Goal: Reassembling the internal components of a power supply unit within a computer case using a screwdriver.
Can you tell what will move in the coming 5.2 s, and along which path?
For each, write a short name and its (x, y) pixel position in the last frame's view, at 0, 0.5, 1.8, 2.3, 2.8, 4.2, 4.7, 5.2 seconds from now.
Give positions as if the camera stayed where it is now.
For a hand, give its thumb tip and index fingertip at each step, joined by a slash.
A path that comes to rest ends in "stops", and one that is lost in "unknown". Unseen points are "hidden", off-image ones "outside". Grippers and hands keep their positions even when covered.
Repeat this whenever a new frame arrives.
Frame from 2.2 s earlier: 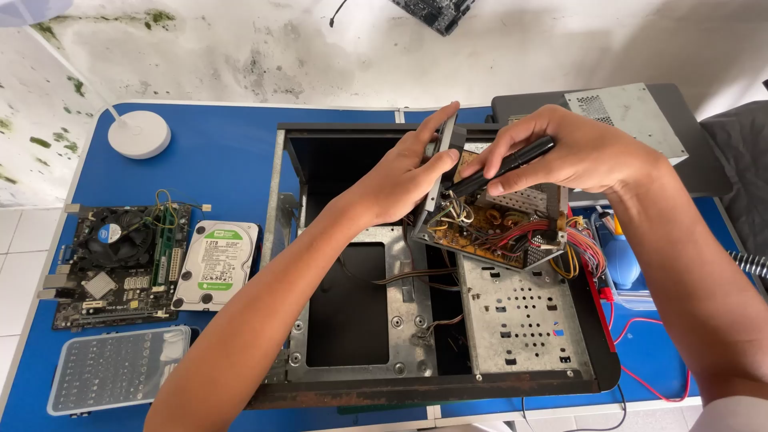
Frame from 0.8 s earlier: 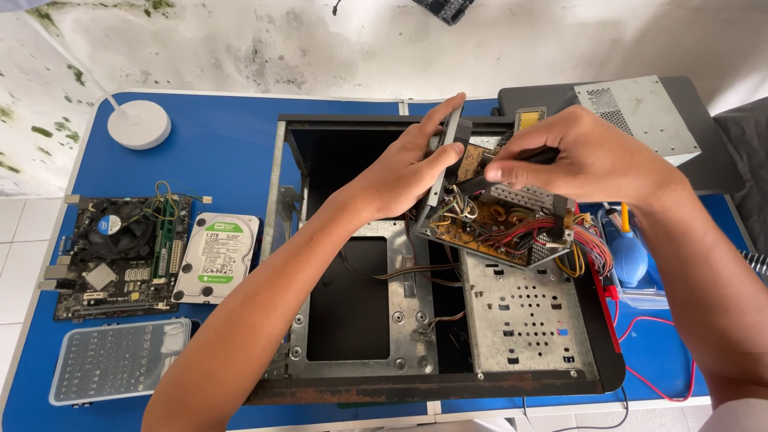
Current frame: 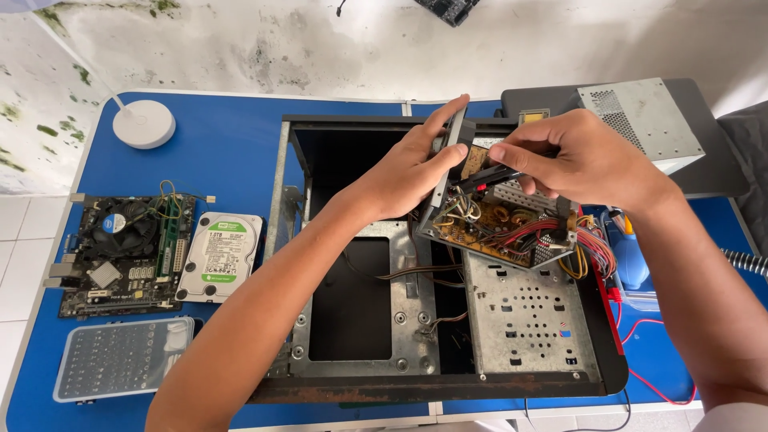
black-handled cleaning brush: (504, 170) (507, 178) (508, 180) (509, 172) (509, 179) (500, 191) (508, 183) (506, 191)
right hand: (496, 155)/(496, 177) (494, 173)/(503, 191) (505, 203)/(480, 182) (504, 198)/(484, 166) (498, 190)/(487, 191) (494, 215)/(489, 186) (495, 200)/(494, 193) (493, 189)/(524, 215)

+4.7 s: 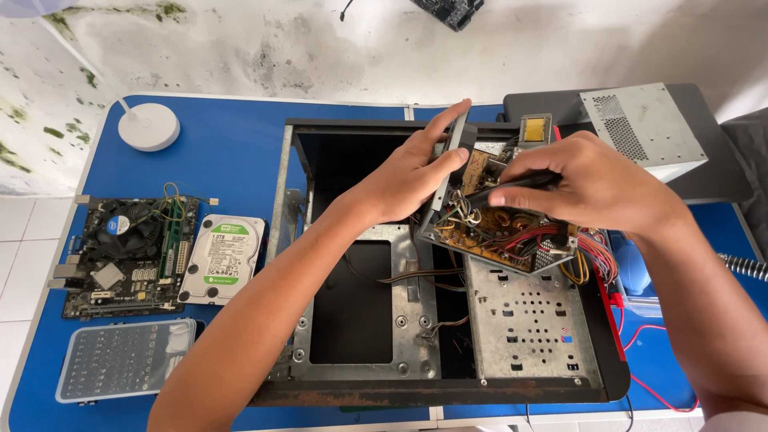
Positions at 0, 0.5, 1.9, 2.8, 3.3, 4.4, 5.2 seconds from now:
black-handled cleaning brush: (509, 187) (507, 195) (506, 185) (543, 238) (496, 245) (471, 272) (473, 262)
right hand: (496, 204)/(495, 197) (494, 193)/(525, 220) (497, 179)/(525, 209) (536, 267)/(546, 223) (475, 259)/(506, 234) (458, 292)/(467, 263) (484, 286)/(463, 268)

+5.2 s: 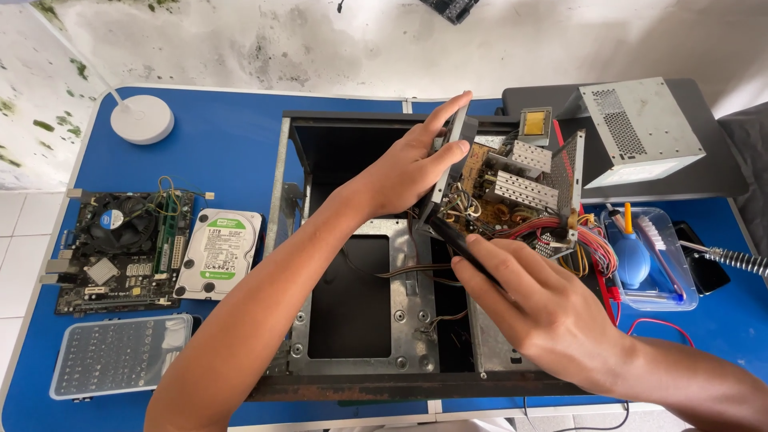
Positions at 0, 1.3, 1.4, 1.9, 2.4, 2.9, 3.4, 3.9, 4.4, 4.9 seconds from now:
black-handled cleaning brush: (473, 256) (464, 268) (467, 274) (461, 267) (455, 260) (459, 282) (456, 274) (520, 203) (525, 218) (468, 269)
right hand: (484, 279)/(463, 261) (450, 284)/(457, 258) (452, 287)/(461, 262) (445, 281)/(456, 260) (458, 277)/(443, 258) (443, 292)/(445, 260) (440, 283)/(440, 255) (501, 214)/(508, 184) (510, 230)/(504, 205) (459, 287)/(454, 257)

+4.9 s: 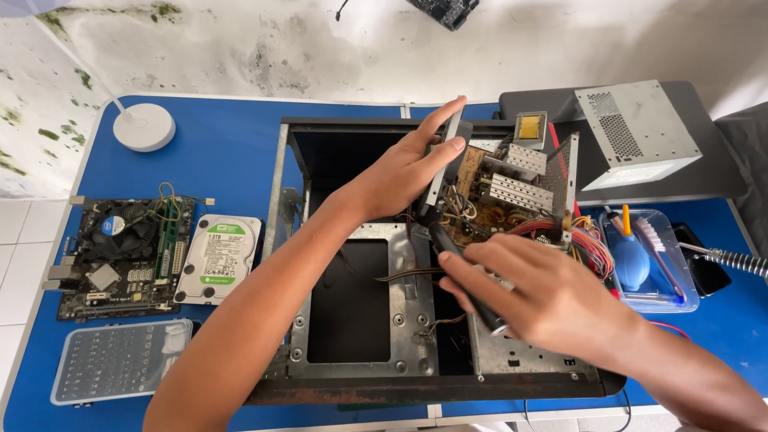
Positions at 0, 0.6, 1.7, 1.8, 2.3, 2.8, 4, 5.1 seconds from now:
black-handled cleaning brush: (462, 271) (519, 267) (489, 182) (487, 180) (497, 182) (498, 194) (492, 190) (497, 202)
right hand: (454, 289)/(448, 259) (496, 290)/(496, 248) (488, 172)/(473, 185) (476, 182)/(463, 177) (482, 196)/(482, 188) (472, 188)/(507, 215) (478, 213)/(462, 191) (490, 207)/(465, 184)

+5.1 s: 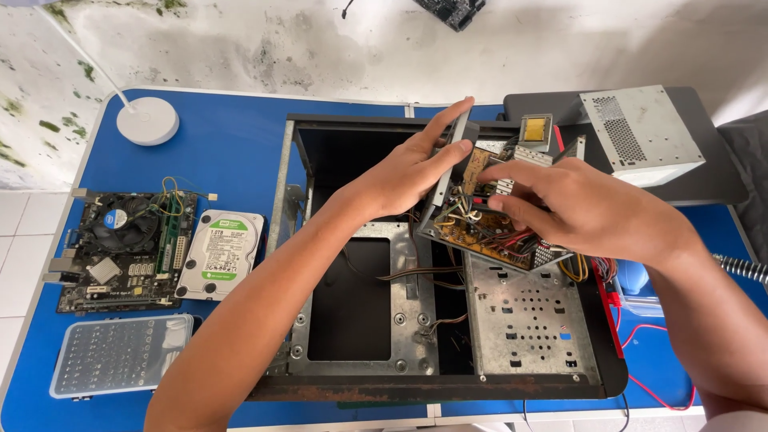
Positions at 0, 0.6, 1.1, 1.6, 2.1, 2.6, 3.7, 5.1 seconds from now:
black-handled cleaning brush: (504, 203) (513, 211) (511, 206) (506, 197) (507, 203) (509, 201) (513, 199) (493, 258)
right hand: (497, 208)/(472, 184) (498, 229)/(487, 204) (499, 228)/(478, 204) (494, 203)/(482, 198) (491, 210)/(474, 192) (491, 222)/(468, 202) (492, 209)/(488, 196) (474, 270)/(473, 239)

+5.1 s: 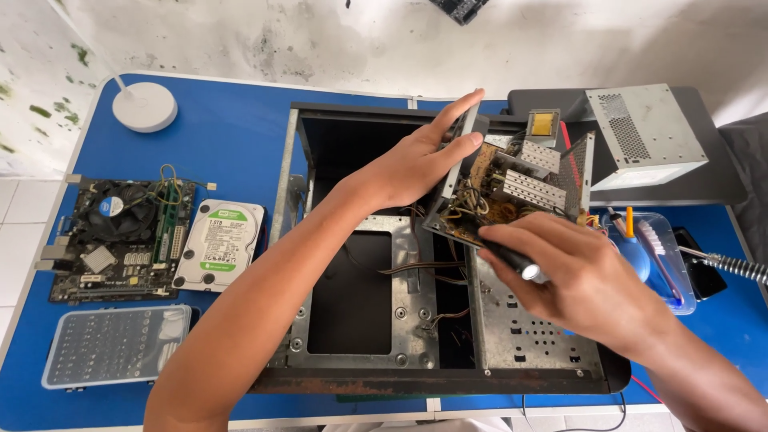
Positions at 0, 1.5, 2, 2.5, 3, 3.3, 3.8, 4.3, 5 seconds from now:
black-handled cleaning brush: (504, 251) (471, 273) (495, 265) (499, 247) (509, 238) (502, 238) (518, 235) (536, 249) (556, 305)
right hand: (484, 263)/(484, 231) (519, 290)/(462, 258) (483, 277)/(488, 250) (492, 271)/(484, 237) (496, 256)/(498, 229) (486, 258)/(480, 228) (491, 253)/(504, 245) (512, 254)/(532, 252) (540, 313)/(547, 302)

